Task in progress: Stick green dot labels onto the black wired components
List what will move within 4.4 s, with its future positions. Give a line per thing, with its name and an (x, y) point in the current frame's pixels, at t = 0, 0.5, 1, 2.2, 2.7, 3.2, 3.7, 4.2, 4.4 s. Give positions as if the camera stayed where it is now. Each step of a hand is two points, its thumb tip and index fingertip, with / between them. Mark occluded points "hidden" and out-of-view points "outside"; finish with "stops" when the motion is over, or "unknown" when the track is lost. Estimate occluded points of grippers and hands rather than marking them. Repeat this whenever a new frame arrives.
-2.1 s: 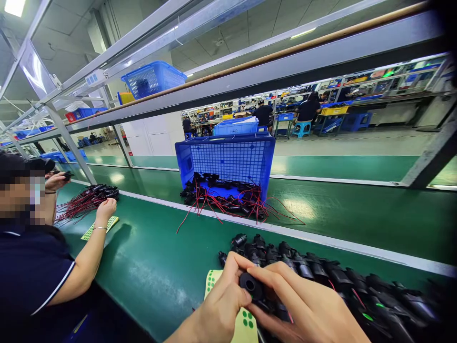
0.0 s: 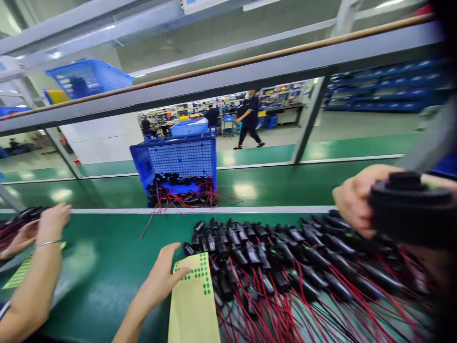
yellow sheet of green dot labels: (193, 303) (191, 297) (219, 299) (177, 296) stops
black wired component: hidden hidden hidden hidden hidden (161, 161) (187, 243) (207, 264) (206, 263)
green dot label: hidden hidden hidden hidden hidden hidden (242, 233) (216, 266) (215, 265)
left hand: (188, 268)/(182, 245) (187, 270)/(184, 262) (209, 289)/(210, 273) (177, 218)/(177, 217) (199, 191)/(197, 188) (171, 160)/(170, 160) (197, 244)/(195, 239) (216, 265)/(205, 255) (218, 265)/(204, 253)

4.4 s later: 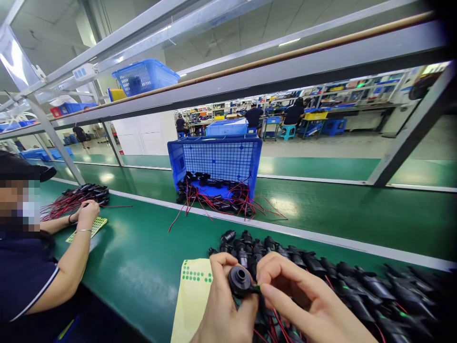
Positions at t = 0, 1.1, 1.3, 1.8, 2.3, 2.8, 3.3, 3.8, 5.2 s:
black wired component: (241, 281) (243, 288) (243, 289) (244, 291) (242, 281) (240, 283) (241, 283) (240, 288) (250, 294)
green dot label: (257, 289) hidden hidden hidden (244, 285) hidden hidden hidden (257, 299)
left hand: (257, 289)/(239, 268) (250, 296)/(249, 277) (247, 296)/(247, 276) (251, 299)/(252, 274) (244, 306)/(245, 267) (237, 295)/(248, 273) (239, 293)/(249, 271) (236, 301)/(247, 276) (246, 307)/(254, 280)
right hand: (257, 278)/(262, 293) (261, 286)/(267, 309) (259, 288)/(260, 307) (255, 285)/(248, 275) (239, 284)/(235, 266) (245, 284)/(241, 277) (246, 281)/(242, 278) (242, 291)/(239, 279) (263, 300)/(233, 276)

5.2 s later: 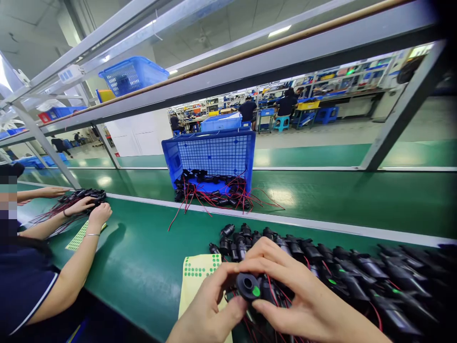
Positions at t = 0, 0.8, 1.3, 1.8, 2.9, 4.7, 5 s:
yellow sheet of green dot labels: (194, 286) (194, 286) (209, 313) hidden (205, 277) (194, 276) (194, 276)
black wired component: (248, 286) (431, 282) (437, 298) hidden hidden hidden hidden
black wired component: hidden hidden hidden hidden hidden (230, 211) (235, 247)
green dot label: (256, 291) outside hidden hidden hidden hidden hidden
left hand: (246, 299)/(252, 272) (208, 270)/(204, 243) (198, 270)/(192, 268) (235, 290)/(224, 281) (222, 274)/(210, 281) (225, 227)/(239, 220) (232, 269)/(248, 265)
right hand: (262, 291)/(231, 270) (372, 279)/(330, 258) (425, 277)/outside unknown

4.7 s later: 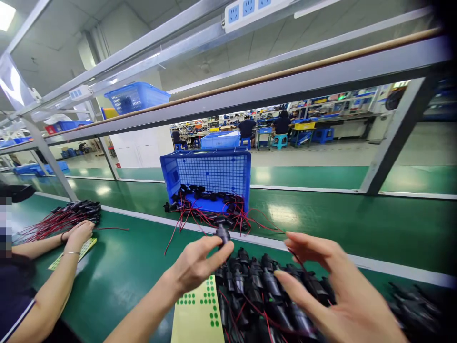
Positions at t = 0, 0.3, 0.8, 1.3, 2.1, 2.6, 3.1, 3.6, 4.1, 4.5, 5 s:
black wired component: (223, 236) (226, 281) (225, 290) (225, 324) (227, 330) (225, 338) (224, 324) (222, 315) stops
green dot label: (283, 233) hidden hidden hidden hidden hidden (229, 336) (222, 324) stops
left hand: (217, 254)/(232, 248) (222, 309)/(239, 305) (234, 306)/(232, 281) outside/(232, 327) outside/(232, 334) outside/(233, 337) outside/(228, 312) (224, 330)/(237, 311) (221, 331)/(231, 315) (225, 335)/(234, 318) (223, 335)/(235, 317)
right hand: (283, 263)/(288, 237) (242, 293)/(233, 247) (242, 303)/(230, 280) (243, 326)/outside (242, 328)/outside unknown

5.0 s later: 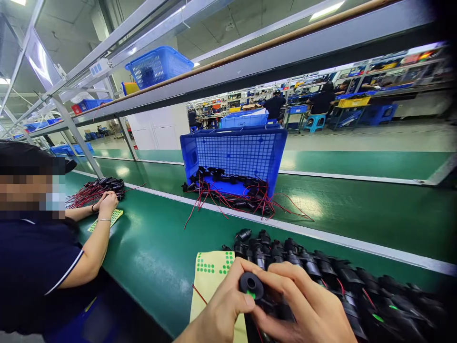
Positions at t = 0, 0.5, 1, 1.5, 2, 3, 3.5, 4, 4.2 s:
yellow sheet of green dot labels: (207, 288) (207, 288) (207, 288) (207, 288) (207, 288) (214, 282) (212, 288) (239, 310) (251, 326)
black wired component: (252, 287) (253, 292) (261, 290) (258, 289) (269, 305) hidden hidden hidden hidden
green dot label: (251, 294) (258, 296) (266, 297) (268, 295) hidden hidden hidden hidden hidden
left hand: (255, 301)/(265, 288) (251, 300)/(264, 294) (254, 293)/(268, 283) (258, 306)/(255, 274) (266, 323)/(265, 287) (208, 265)/(203, 239) (212, 258)/(208, 257) (251, 287)/(239, 277) (258, 295)/(237, 284)
right hand: (261, 283)/(249, 268) (262, 290)/(249, 281) (267, 289)/(251, 269) (275, 289)/(262, 278) (273, 304)/(272, 294) unknown

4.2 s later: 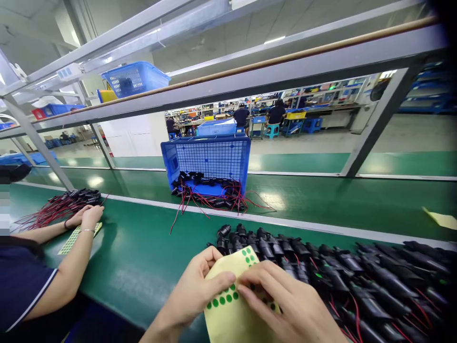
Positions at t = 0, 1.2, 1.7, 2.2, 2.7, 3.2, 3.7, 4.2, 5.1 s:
yellow sheet of green dot labels: (236, 305) (194, 281) stops
black wired component: hidden hidden hidden (202, 189) (241, 253) (234, 275) (239, 281) (239, 282) (232, 276)
green dot label: hidden hidden hidden hidden (265, 223) (259, 273) hidden hidden (237, 278)
left hand: (239, 274)/(222, 272) (199, 224)/(196, 225) (227, 198)/(224, 193) (211, 197)/(204, 184) (252, 277)/(236, 237) (251, 280)/(238, 267) (257, 290)/(241, 275) (258, 292)/(241, 276) (246, 308)/(236, 271)

